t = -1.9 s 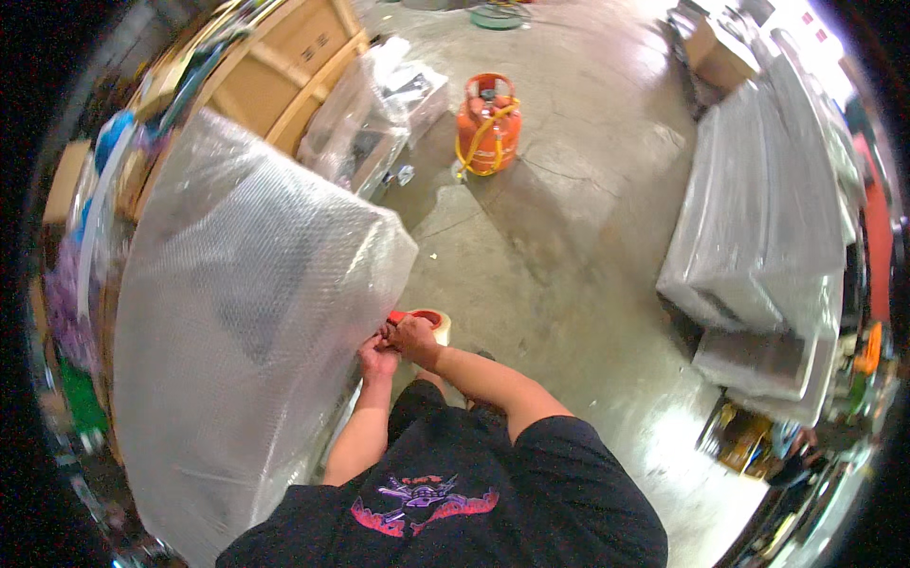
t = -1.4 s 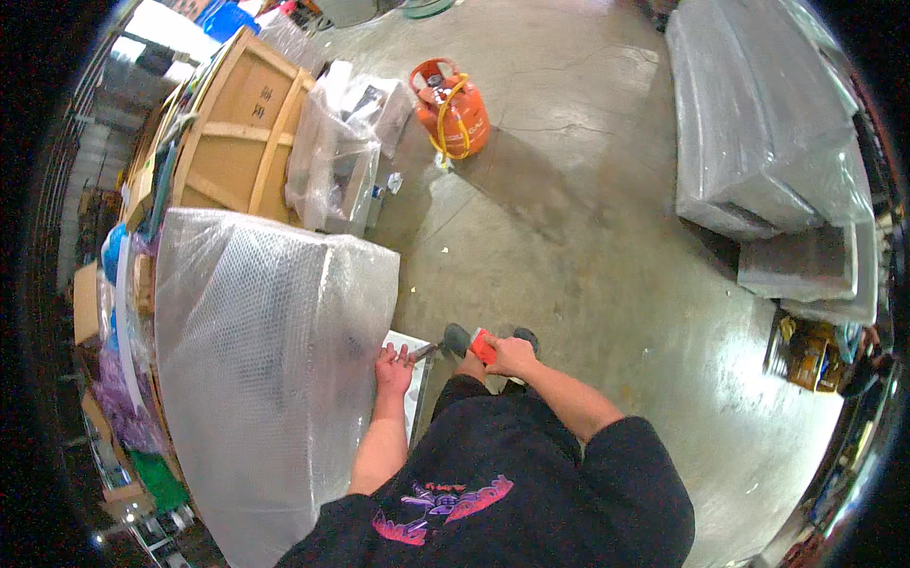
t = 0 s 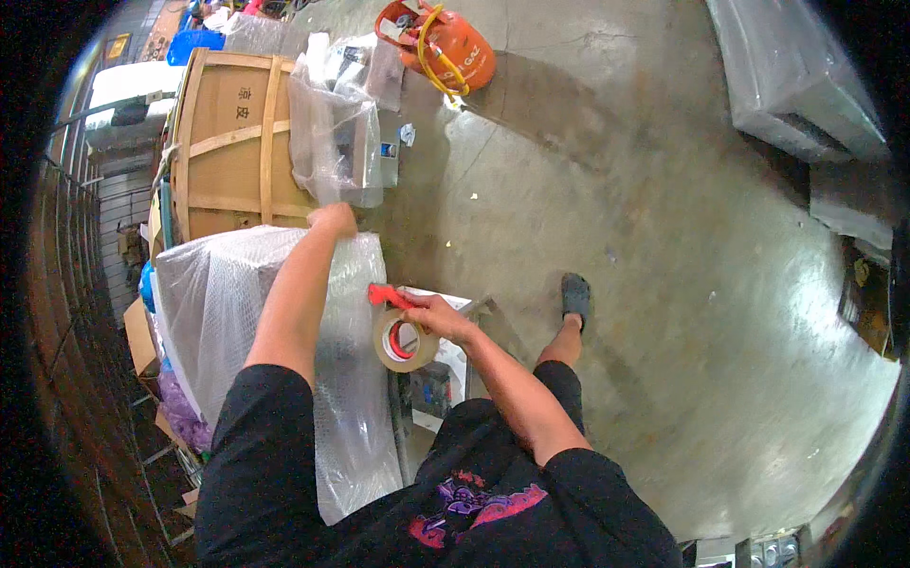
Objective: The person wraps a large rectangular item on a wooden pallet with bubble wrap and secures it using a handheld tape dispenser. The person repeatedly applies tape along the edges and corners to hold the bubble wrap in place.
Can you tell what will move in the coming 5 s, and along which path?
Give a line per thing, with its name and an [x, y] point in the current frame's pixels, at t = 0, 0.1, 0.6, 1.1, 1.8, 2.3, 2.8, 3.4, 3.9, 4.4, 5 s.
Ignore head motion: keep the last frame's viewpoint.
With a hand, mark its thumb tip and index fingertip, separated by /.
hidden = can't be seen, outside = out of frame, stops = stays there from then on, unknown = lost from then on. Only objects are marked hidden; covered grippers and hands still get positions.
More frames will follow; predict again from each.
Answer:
red tape dispenser with clear tape roll: [402, 324] [402, 327] [402, 397] [411, 452] [414, 461] [417, 520] [421, 544] [422, 546] [408, 545] [416, 539] [447, 563]
left hand: [347, 226]/[340, 216] [353, 217]/[348, 201] [353, 446]/[344, 424] [359, 476]/[344, 462] [395, 502]/[390, 486] [396, 503]/[396, 495] [392, 508]/[398, 495] outside [416, 538]/[414, 529] [390, 526]/[389, 515] [429, 551]/[440, 545]
right hand: [405, 316]/[398, 292] [405, 319]/[399, 294] [407, 401]/[401, 366] [414, 457]/[409, 431] [419, 468]/[414, 446] [418, 523]/[410, 504] [423, 545]/[416, 530] [424, 552]/[420, 537] [408, 547]/[407, 540] [419, 546]/[416, 535] [452, 566]/[447, 563]

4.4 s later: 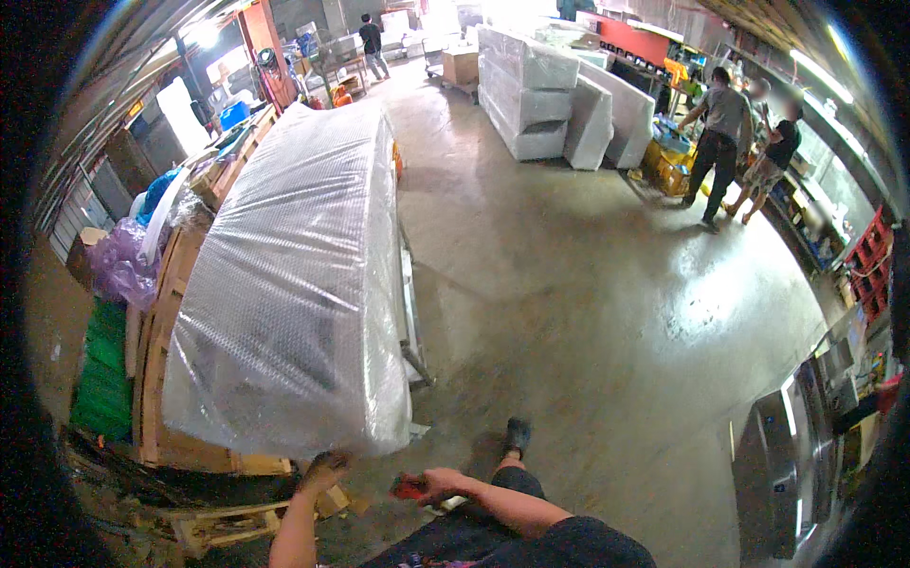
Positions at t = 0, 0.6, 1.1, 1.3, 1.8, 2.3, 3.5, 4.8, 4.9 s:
red tape dispenser with clear tape roll: [412, 488] [481, 334] [455, 221] [447, 194] [425, 153] [395, 147] [411, 238] [422, 494] [389, 475]
left hand: [352, 463]/[348, 452] [443, 328]/[454, 339] [433, 224]/[442, 232] [427, 201]/[431, 208] [409, 150]/[405, 154] [375, 144]/[373, 146] [373, 224]/[361, 209] [412, 510]/[406, 499] [435, 471]/[429, 461]
right hand: [423, 503]/[407, 481] [493, 356]/[479, 317] [468, 237]/[451, 210] [459, 208]/[444, 183] [426, 154]/[427, 151] [398, 141]/[391, 146] [416, 233]/[401, 233] [436, 495]/[417, 482] [412, 490]/[402, 479]

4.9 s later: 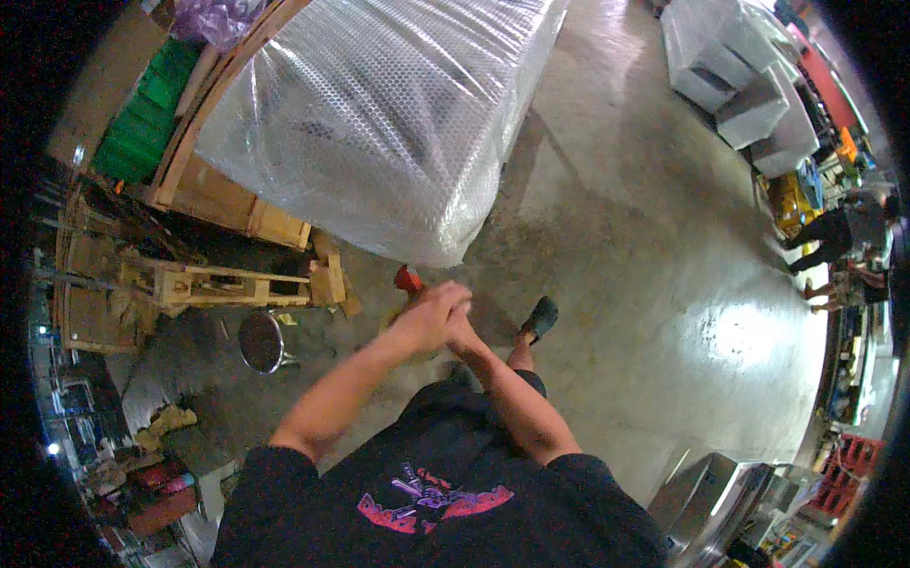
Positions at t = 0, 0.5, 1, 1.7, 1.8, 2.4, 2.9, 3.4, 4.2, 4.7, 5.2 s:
red tape dispenser with clear tape roll: [411, 291] [405, 352] [536, 292] [510, 300] [502, 318] [465, 341] [464, 350] [470, 342] [573, 266] [612, 143] [608, 64]
left hand: [463, 310]/[461, 296] [363, 254]/[357, 247] [347, 243]/[357, 241] [394, 244]/[406, 248] [390, 255]/[403, 259] [364, 233]/[376, 238] [349, 213]/[360, 221] [336, 228]/[342, 238] [539, 228]/[545, 253] [581, 131]/[583, 143] [577, 65]/[574, 71]
right hand: [425, 318]/[421, 301] [398, 353]/[393, 335] [535, 289]/[540, 265] [501, 311]/[512, 293] [490, 331]/[504, 308] [449, 357]/[474, 331] [455, 372]/[476, 369] [457, 367]/[479, 334] [564, 295]/[584, 254] [618, 170]/[616, 131] [614, 78]/[607, 56]

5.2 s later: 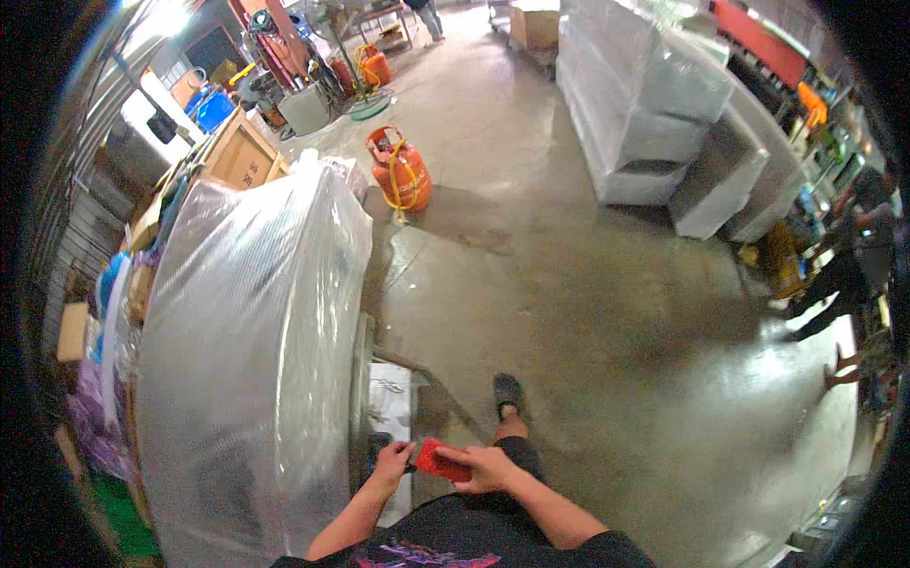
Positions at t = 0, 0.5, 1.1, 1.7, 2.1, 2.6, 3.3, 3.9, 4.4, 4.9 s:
red tape dispenser with clear tape roll: [442, 461] [395, 322] [376, 301] [376, 302] [378, 306] [367, 423] outside outside outside outside
left hand: [412, 443]/[415, 447] [374, 241]/[366, 238] [372, 239]/[360, 238] [360, 240]/[357, 235] [390, 214]/[389, 207] [286, 393]/[284, 367] outside outside outside outside
right hand: [458, 484]/[437, 447] [398, 324]/[401, 304] [379, 290]/[370, 285] [381, 286]/[373, 283] [381, 307]/[371, 290] [372, 423]/[362, 401] outside/[370, 554] outside outside outside

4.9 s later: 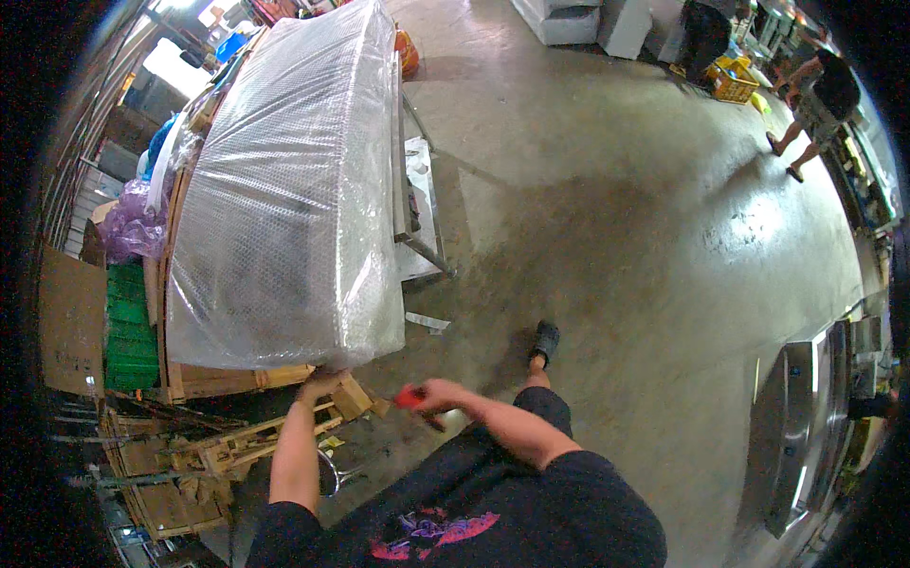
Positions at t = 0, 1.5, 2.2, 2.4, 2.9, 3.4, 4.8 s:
red tape dispenser with clear tape roll: [419, 402] [564, 105] [478, 9] [450, 10] [380, 14] [325, 12] [258, 26]
left hand: [352, 376]/[343, 367] [410, 129]/[407, 147] [414, 52]/[412, 68] [419, 35]/[415, 50] [356, 2]/[352, 13] [326, 21]/[327, 22] [288, 37]/[284, 33]
right hand: [417, 412]/[412, 397] [556, 106]/[572, 99] [479, 13]/[478, 5] [450, 13]/[447, 8] [386, 12]/[375, 15] [331, 6]/[320, 14] [252, 22]/[256, 29]

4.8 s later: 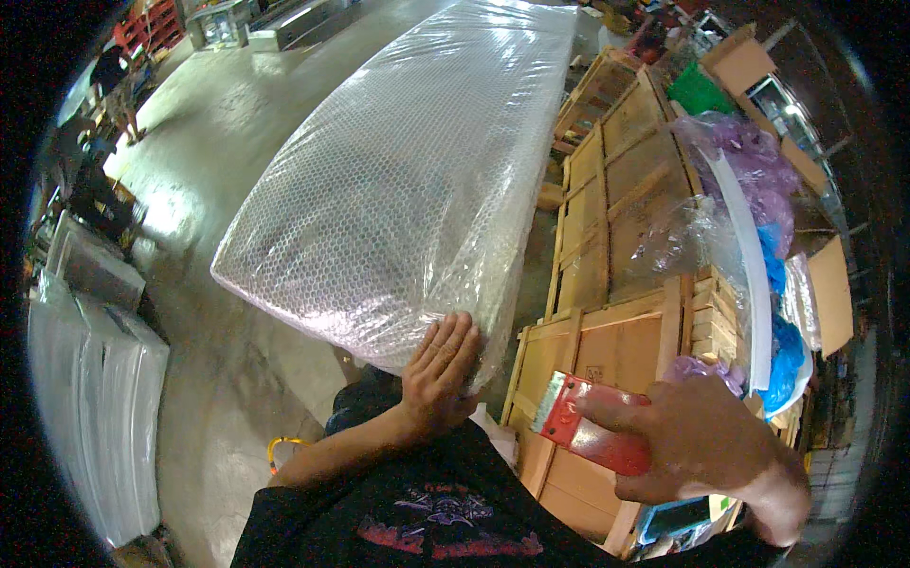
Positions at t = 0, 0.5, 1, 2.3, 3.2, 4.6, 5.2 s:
red tape dispenser with clear tape roll: [591, 426] [497, 381] [470, 380] [519, 477] [564, 310] [444, 323] [518, 294]
left hand: [470, 381]/[473, 330] [455, 394]/[483, 371] [423, 399]/[438, 370] [502, 433]/[505, 432] [428, 256]/[405, 222] [418, 349]/[408, 354] [438, 339]/[434, 341]
right hand: [626, 482]/[603, 412] [515, 418]/[502, 377] [500, 416]/[480, 377] [522, 513]/[531, 470] [594, 349]/[556, 292] [448, 354]/[440, 338] [508, 301]/[502, 286]

